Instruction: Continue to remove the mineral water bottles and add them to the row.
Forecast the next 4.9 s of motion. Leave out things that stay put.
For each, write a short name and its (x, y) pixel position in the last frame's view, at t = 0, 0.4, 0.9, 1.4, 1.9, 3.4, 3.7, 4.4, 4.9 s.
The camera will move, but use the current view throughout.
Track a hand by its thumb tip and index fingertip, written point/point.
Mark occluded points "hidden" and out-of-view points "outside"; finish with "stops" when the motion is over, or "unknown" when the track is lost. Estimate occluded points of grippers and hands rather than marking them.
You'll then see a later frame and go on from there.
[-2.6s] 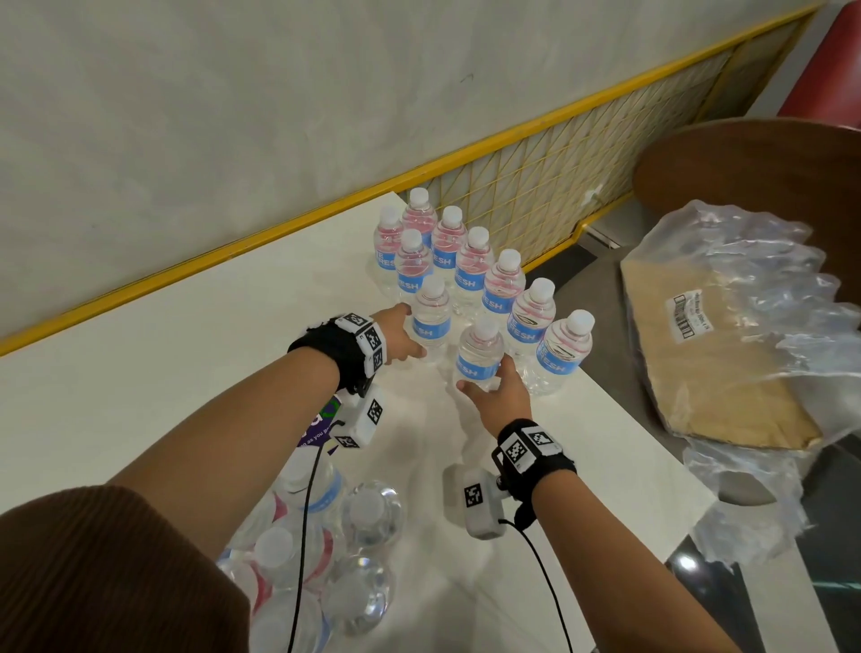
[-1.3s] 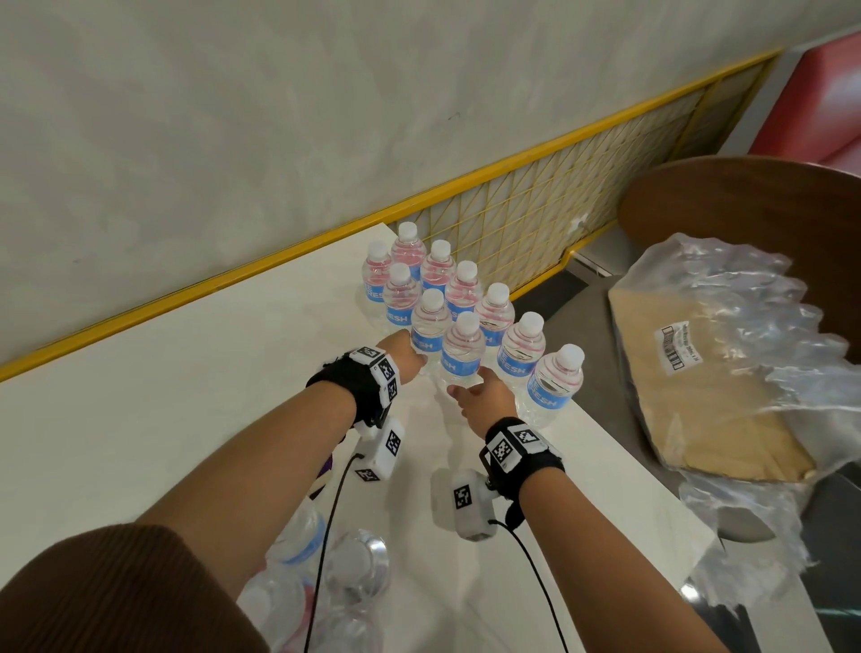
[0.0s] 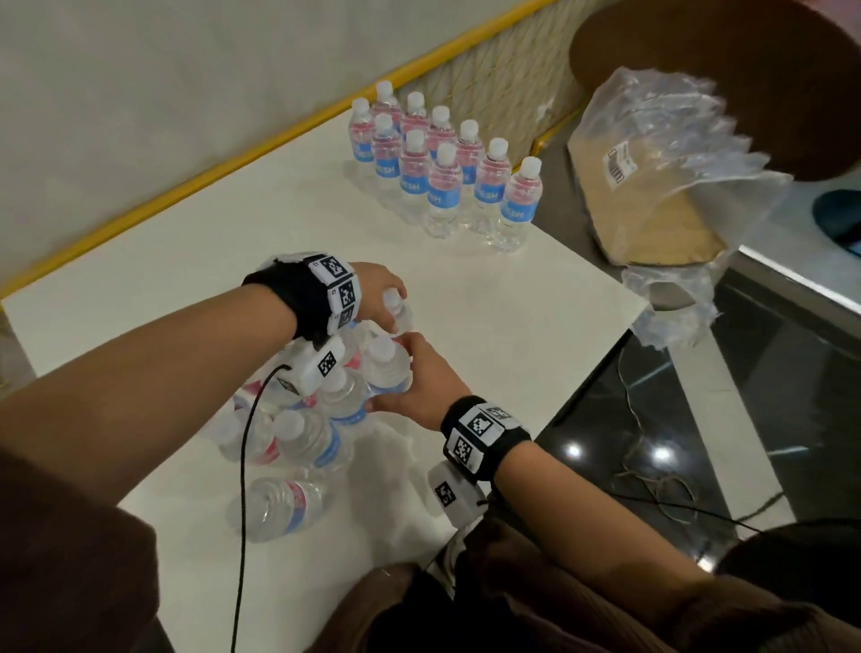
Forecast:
small water bottle: (396, 315) (426, 299) (458, 244) (463, 230) (464, 208) stops
small water bottle: (387, 368) (463, 326) (493, 266) (500, 240) (499, 225) stops
small water bottle: hidden hidden hidden hidden hidden (341, 308) (364, 293) (357, 215) (349, 191)
small water bottle: hidden hidden hidden hidden hidden (341, 392) (380, 357) (394, 214) (386, 209)
left hand: (394, 328)/(400, 293) (442, 299)/(423, 291) (481, 226)/(459, 229) (478, 256)/(457, 239) (471, 236)/(456, 238) (334, 300)/(333, 281) (361, 283)/(353, 270) (356, 195)/(349, 190) (365, 198)/(343, 187)
right hand: (366, 402)/(391, 345) (447, 345)/(470, 299) (473, 289)/(505, 248) (493, 268)/(512, 248) (493, 252)/(510, 235) (334, 426)/(342, 371) (372, 382)/(388, 355) (386, 232)/(400, 211) (383, 236)/(398, 217)

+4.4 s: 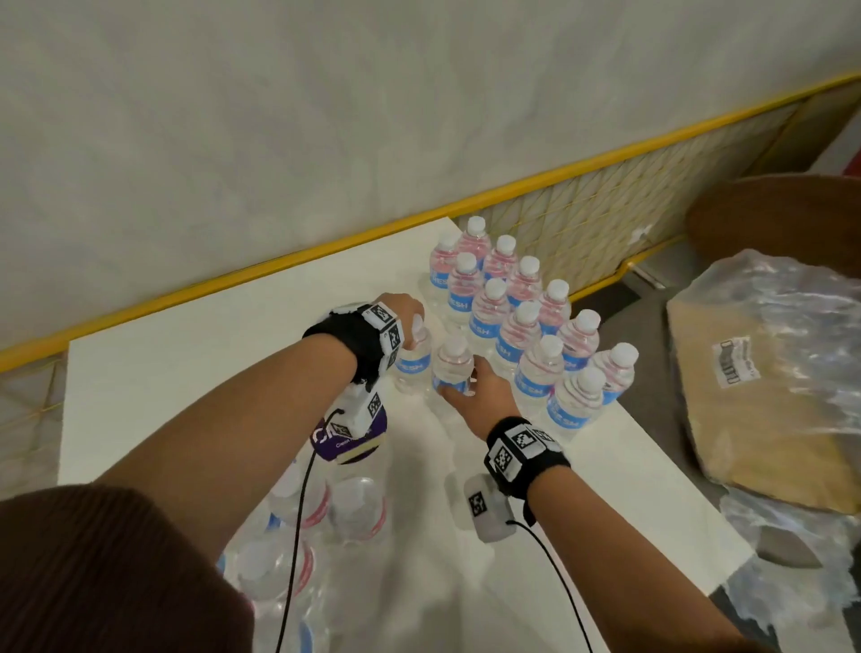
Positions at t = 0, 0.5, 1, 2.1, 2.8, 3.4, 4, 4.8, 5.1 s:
small water bottle: (413, 354) (413, 319) (407, 288) (414, 278) stops
small water bottle: (452, 370) (446, 354) (436, 319) (435, 309) stops
small water bottle: hidden hidden hidden hidden hidden (352, 514) (377, 515) (441, 402) (442, 383)
small water bottle: outside outside outside outside outside outside (334, 635) (485, 443) (487, 422)
left hand: (417, 338)/(412, 326) (427, 335)/(409, 314) (415, 304)/(391, 265) (418, 270)/(409, 250) (410, 308)/(402, 286) (390, 493)/(391, 450) (381, 515)/(403, 455) (459, 429)/(446, 386) (452, 414)/(436, 375)
right hand: (439, 385)/(461, 359) (436, 379)/(458, 357) (436, 344)/(457, 328) (428, 331)/(454, 313) (436, 383)/(436, 380) (339, 610)/(330, 582) outside/(330, 580) (456, 476)/(503, 426) (456, 446)/(500, 409)

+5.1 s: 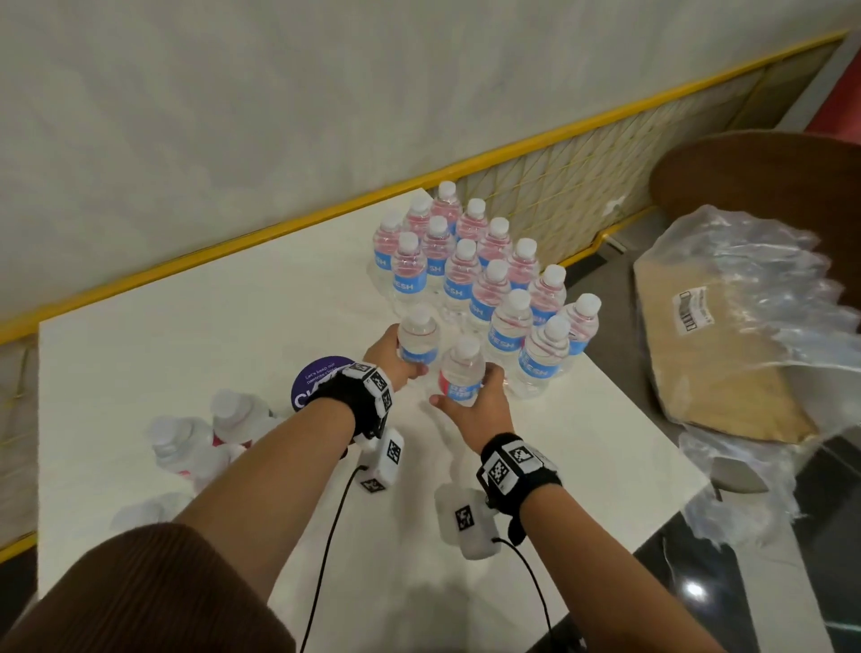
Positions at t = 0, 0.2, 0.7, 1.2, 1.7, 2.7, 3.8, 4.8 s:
small water bottle: (418, 342) (418, 324) (418, 308) (423, 296) stops
small water bottle: (461, 374) (454, 371) (450, 333) (453, 319) stops
small water bottle: hidden hidden hidden hidden hidden (266, 479) (457, 378) (466, 371)
small water bottle: hidden hidden hidden hidden hidden (244, 542) (498, 415) (515, 388)
left hand: (429, 371)/(413, 337) (421, 346)/(406, 316) (431, 333)/(407, 314) (422, 330)/(414, 316) (413, 339)/(404, 322) (277, 450)/(304, 435) (477, 392)/(453, 347) (478, 409)/(452, 373)
right hand: (433, 399)/(474, 364) (438, 400)/(463, 360) (440, 366)/(466, 339) (441, 352)/(464, 337) (428, 381)/(449, 382) (242, 551)/(272, 485) (486, 441)/(521, 391) (506, 412)/(533, 382)

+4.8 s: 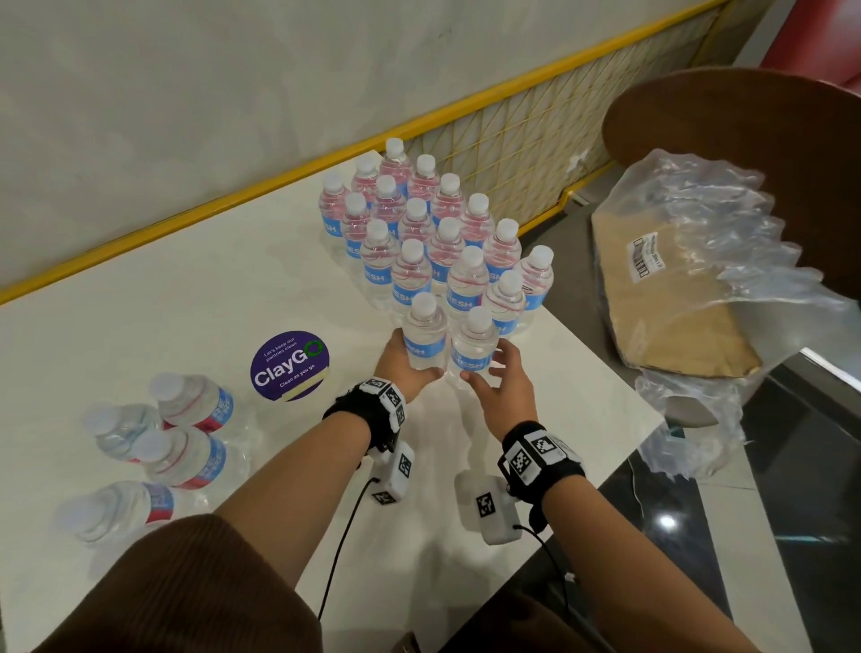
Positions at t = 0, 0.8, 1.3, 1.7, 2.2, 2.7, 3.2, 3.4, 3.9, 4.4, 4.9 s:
small water bottle: (424, 334) (432, 310) stops
small water bottle: (186, 458) (186, 458) (186, 458) (186, 458) (186, 458) (186, 458) (201, 469) (237, 459) (316, 405) (318, 284) (310, 255)
small water bottle: (177, 646) (177, 646) (177, 646) (177, 646) (177, 646) (177, 646) (230, 578) (289, 511) (371, 392) (357, 311) (341, 286)
left hand: (441, 372)/(414, 338) (441, 347)/(415, 338) (440, 347)/(414, 337) (435, 359)/(413, 346) (337, 407)/(327, 381) (198, 486)/(228, 432) (179, 481)/(211, 431) (223, 468)/(245, 425) (305, 423)/(329, 379) (324, 290)/(306, 264) (326, 262)/(299, 231)
right hand: (466, 371)/(492, 339) (453, 363)/(480, 345) (456, 361)/(481, 344) (455, 371)/(486, 360) (294, 519)/(305, 490) outside/(151, 612) (211, 642)/(208, 549) (269, 559)/(281, 478) (357, 414)/(384, 362) (340, 332)/(368, 293) (335, 310)/(361, 278)

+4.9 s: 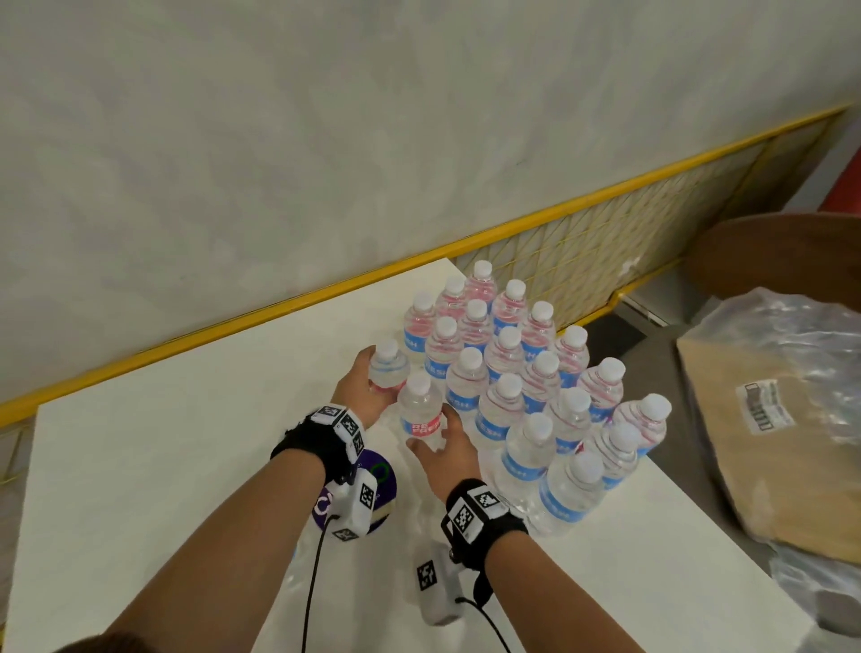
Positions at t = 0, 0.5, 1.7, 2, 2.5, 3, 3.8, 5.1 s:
small water bottle: (387, 370) (378, 373) (377, 375) (379, 369) (381, 361) (385, 349) (382, 354) hidden
small water bottle: (420, 409) (411, 405) (409, 402) (411, 393) (411, 383) (412, 377) stops
left hand: (409, 385)/(383, 348) (392, 409)/(367, 361) (388, 404)/(366, 374) (395, 395)/(369, 369) (386, 387)/(362, 356) (381, 371)/(366, 335) (386, 410)/(365, 359) (399, 369)/(407, 320)
right hand: (412, 437)/(440, 401) (412, 432)/(433, 413) (406, 428)/(430, 409) (403, 422)/(432, 403) (393, 419)/(428, 400) (386, 449)/(401, 400) (379, 460)/(416, 393) (385, 451)/(402, 398)

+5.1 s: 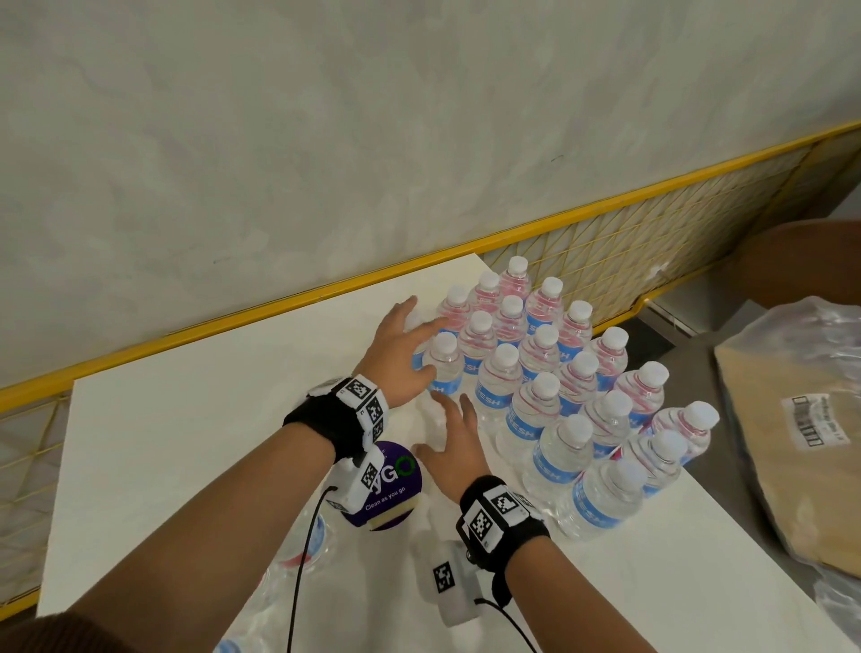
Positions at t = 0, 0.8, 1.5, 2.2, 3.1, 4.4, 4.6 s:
small water bottle: hidden hidden hidden outside outside (446, 422) (449, 410)
small water bottle: hidden hidden hidden outside outside (498, 452) (499, 451)
left hand: (432, 363)/(442, 313) (404, 349)/(407, 300) (412, 397)/(407, 359) outside/(269, 645) (398, 640)/(425, 565) (448, 449)/(426, 437) (453, 442)/(430, 393)
right hand: (414, 445)/(433, 392) (445, 354)/(451, 322) (448, 398)/(460, 360) outside outside/(479, 604) (488, 474)/(528, 444) (489, 474)/(527, 443)

